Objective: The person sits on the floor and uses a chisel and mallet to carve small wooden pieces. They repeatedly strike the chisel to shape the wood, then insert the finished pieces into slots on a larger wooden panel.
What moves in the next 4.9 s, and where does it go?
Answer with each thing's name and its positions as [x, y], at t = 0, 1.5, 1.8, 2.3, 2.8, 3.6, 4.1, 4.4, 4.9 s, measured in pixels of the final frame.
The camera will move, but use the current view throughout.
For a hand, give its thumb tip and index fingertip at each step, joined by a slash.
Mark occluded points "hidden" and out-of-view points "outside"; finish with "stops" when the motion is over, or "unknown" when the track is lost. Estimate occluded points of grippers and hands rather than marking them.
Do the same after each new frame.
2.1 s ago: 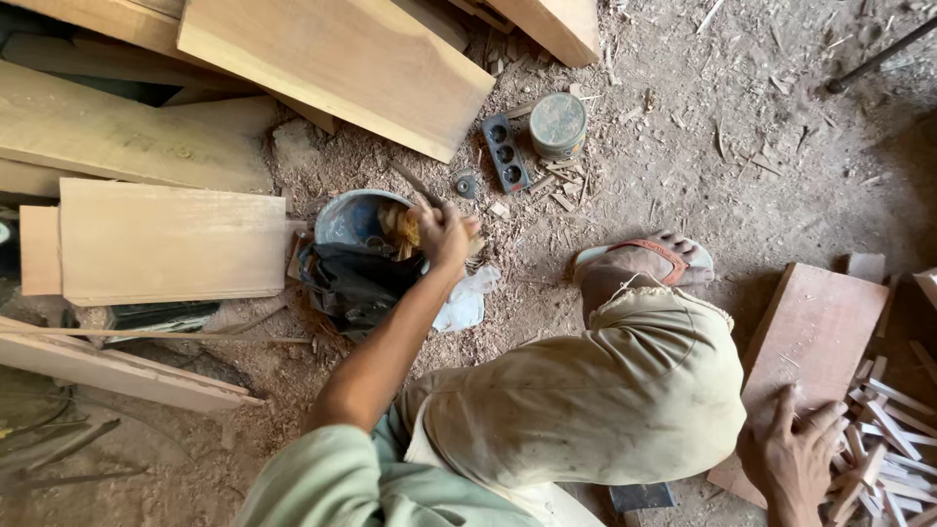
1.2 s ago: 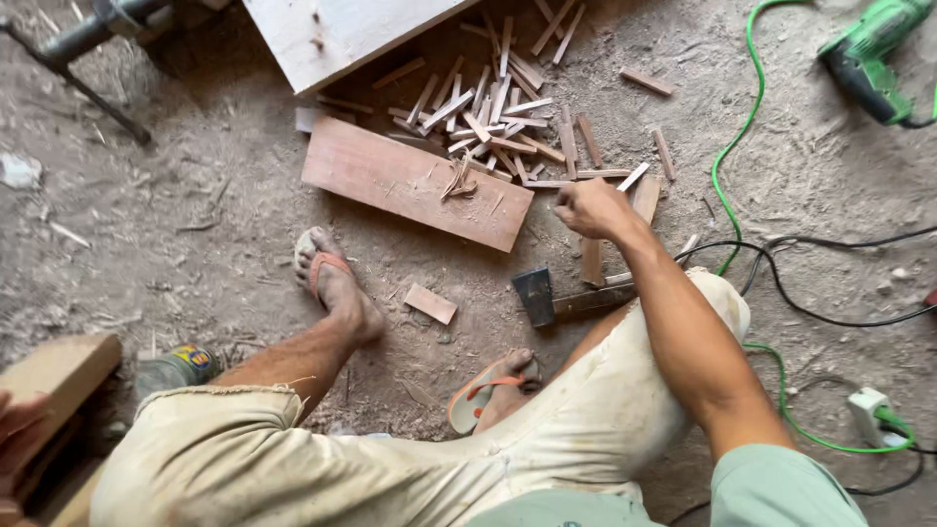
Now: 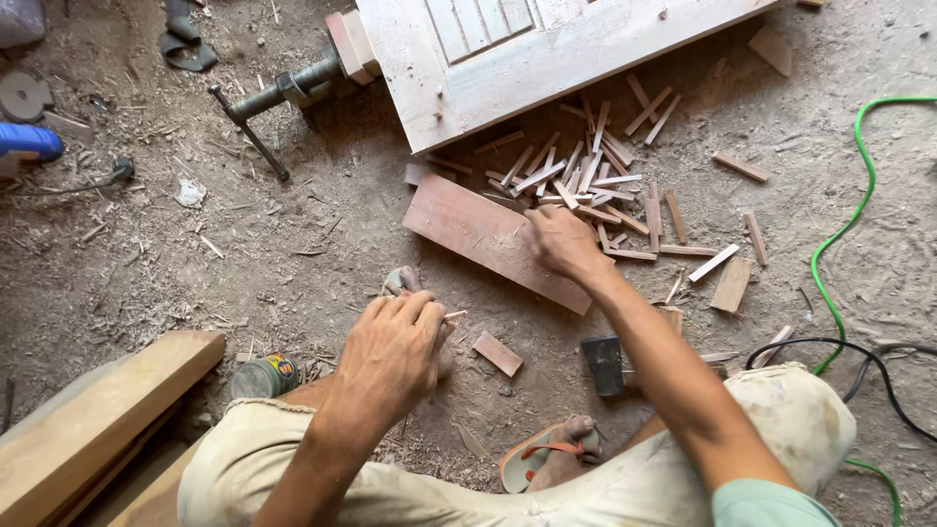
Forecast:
small wooden peg: [455, 315] [442, 325] [435, 326] [445, 319] [435, 302] [459, 305] [464, 304] [480, 306] [495, 313]
bunch of thin wooden strips: [586, 183] [599, 167] [601, 172] [600, 162] [584, 174] [585, 166] [583, 176] [584, 173] [598, 162]
left hand: [443, 326]/[432, 321] [437, 339]/[432, 335] [432, 338]/[432, 326] [443, 336]/[438, 319] [434, 316]/[422, 302] [456, 319]/[441, 310] [431, 323]/[426, 320] [445, 335]/[442, 321] [478, 336]/[466, 325]
right hand: [520, 236]/[527, 209] [563, 231]/[537, 164] [576, 182]/[555, 137] [570, 207]/[578, 177] [560, 207]/[559, 178] [538, 213]/[519, 156] [581, 243]/[539, 168] [573, 202]/[543, 158] [587, 176]/[572, 162]

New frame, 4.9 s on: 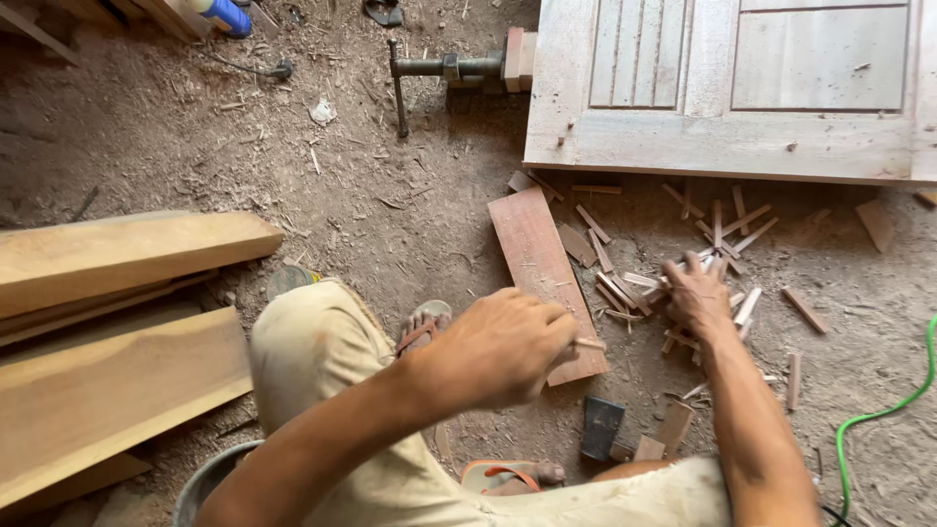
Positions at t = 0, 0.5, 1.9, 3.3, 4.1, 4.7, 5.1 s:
small wooden peg: [590, 344] hidden [582, 85] [700, 193] [545, 104] [613, 213] [645, 264]
bunch of thin wooden strips: [688, 290] [723, 276] [795, 368] [757, 310] [642, 121] outside outside
left hand: [568, 354]/[556, 343] [573, 259]/[575, 266] [597, 98]/[601, 119] [687, 197]/[664, 210] [549, 93]/[545, 98] [607, 221]/[607, 220] [609, 256]/[617, 257]
right hand: [674, 296]/[665, 278] [710, 286]/[724, 255] [851, 413]/[854, 421] [733, 306]/[772, 314] [514, 32]/[523, 28] [766, 286]/[827, 276] [731, 229]/[777, 217]

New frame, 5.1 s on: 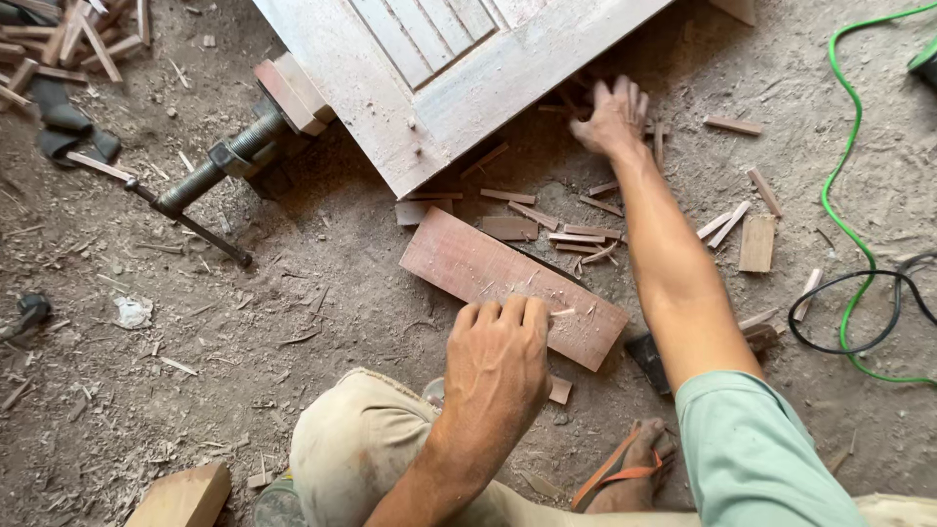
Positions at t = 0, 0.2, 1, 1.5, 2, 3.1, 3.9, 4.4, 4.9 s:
small wooden peg: [562, 313] [560, 295] [500, 294] [425, 252] [479, 252] [461, 225] [452, 228] [480, 231] [417, 231]
left hand: [524, 333]/[530, 324] [525, 319]/[530, 311] [495, 308]/[496, 303] [422, 267]/[411, 250] [493, 251]/[486, 242] [461, 235]/[463, 221] [445, 238]/[449, 226] [459, 241]/[468, 240] [469, 296]/[469, 272]
right hand: [571, 128]/[599, 87] [578, 121]/[573, 98] [243, 176]/[258, 123] [478, 220]/[470, 228] [606, 180]/[613, 160] [560, 266]/[575, 252] [531, 219]/[539, 202] [538, 200]/[543, 198] [79, 95]/[115, 37]

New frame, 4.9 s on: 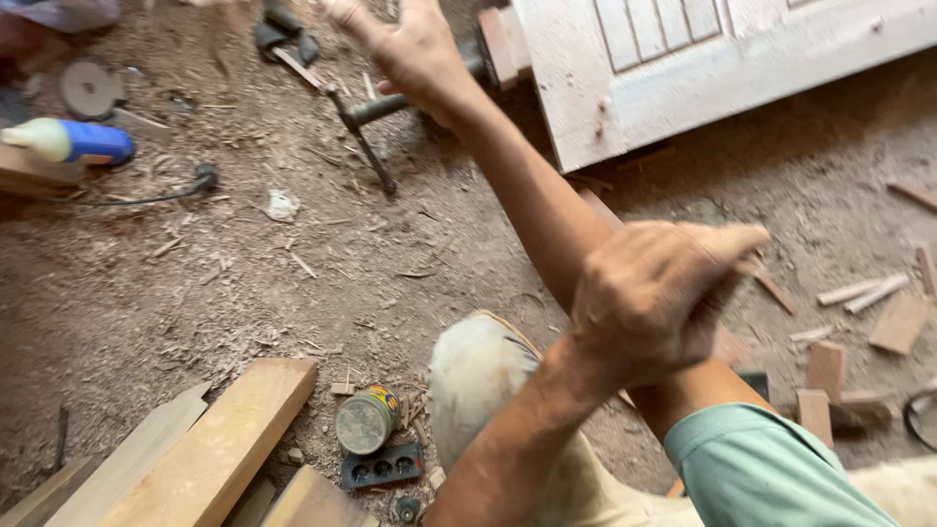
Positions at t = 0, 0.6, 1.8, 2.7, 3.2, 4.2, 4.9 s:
small wooden peg: [659, 204] [592, 183] [737, 188] [724, 132] [744, 168] [800, 215] [835, 300]
pair of pale wooden strips: [864, 293] [864, 293] [864, 293] [864, 293] [886, 259] [919, 226] [916, 167]
left hand: [746, 275]/[747, 252] [613, 188]/[616, 175] [729, 202]/[725, 194] [744, 151]/[742, 150] [762, 178]/[755, 174] [814, 217]/[803, 208] [826, 306]/[807, 295]
right hand: [346, 15]/outside [637, 184]/[633, 172] [493, 151]/[515, 115] [778, 258]/[781, 264] [822, 272]/[866, 252] [852, 237]/[864, 225] [878, 165]/[866, 168]

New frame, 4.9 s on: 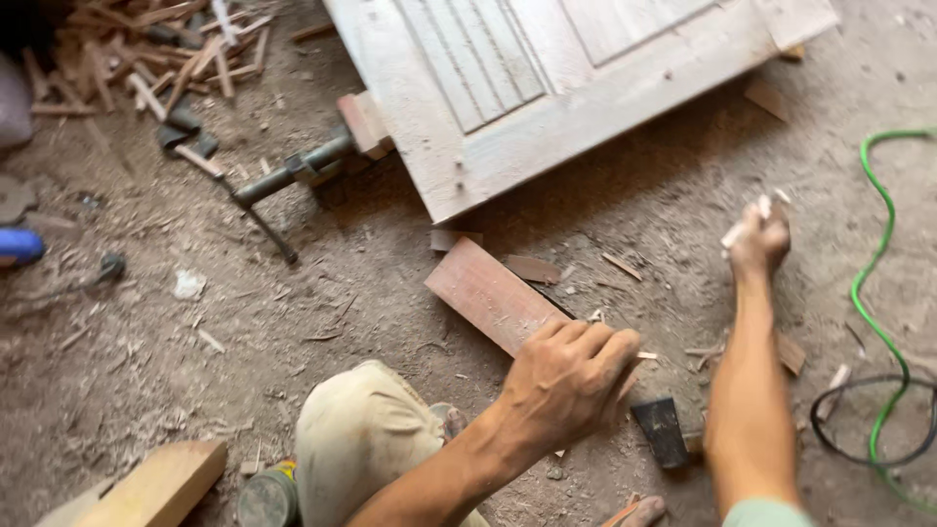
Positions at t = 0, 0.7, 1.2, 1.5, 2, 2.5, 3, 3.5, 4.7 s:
small wooden peg: [646, 356] [620, 302] [604, 267] [656, 309] hidden hidden hidden hidden hidden
single pale wooden strip: [833, 391] [833, 391] [833, 391] [833, 391] [823, 395] [811, 392] [860, 426] [593, 270] hidden
left hand: [637, 362]/[624, 352] [554, 298]/[553, 282] [610, 276]/[610, 273] [660, 317]/[651, 310] [652, 363]/[652, 352] [632, 348]/[632, 338] [605, 382]/[620, 368] [583, 280]/[580, 300] [504, 227]/[509, 216]
right hand: [757, 210]/[750, 212] [336, 189]/[328, 158] [738, 421]/[771, 423] [734, 471]/[752, 430] [794, 432]/[801, 416] [805, 414]/[814, 416] [841, 431]/[846, 433] [602, 316]/[589, 318] unknown

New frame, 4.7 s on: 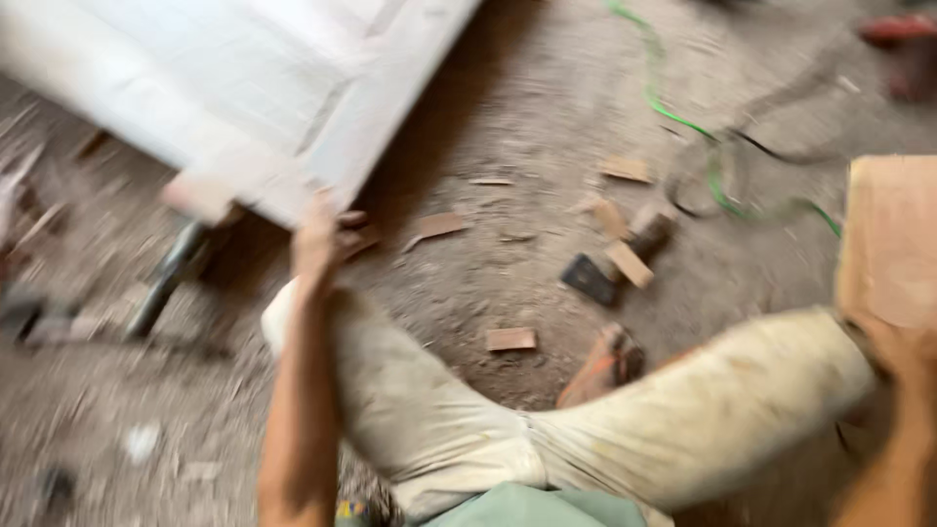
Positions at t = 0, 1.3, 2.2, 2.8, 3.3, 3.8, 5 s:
hatchet with wooden handle: [605, 272] [605, 272] [753, 262] [630, 204] [580, 96] outside outside
small wooden peg: hidden hidden hidden [365, 142] outside outside outside
left hand: [316, 204]/[321, 190] [289, 250]/[293, 239] [276, 212]/[290, 215] [351, 120]/[356, 134] outside outside outside

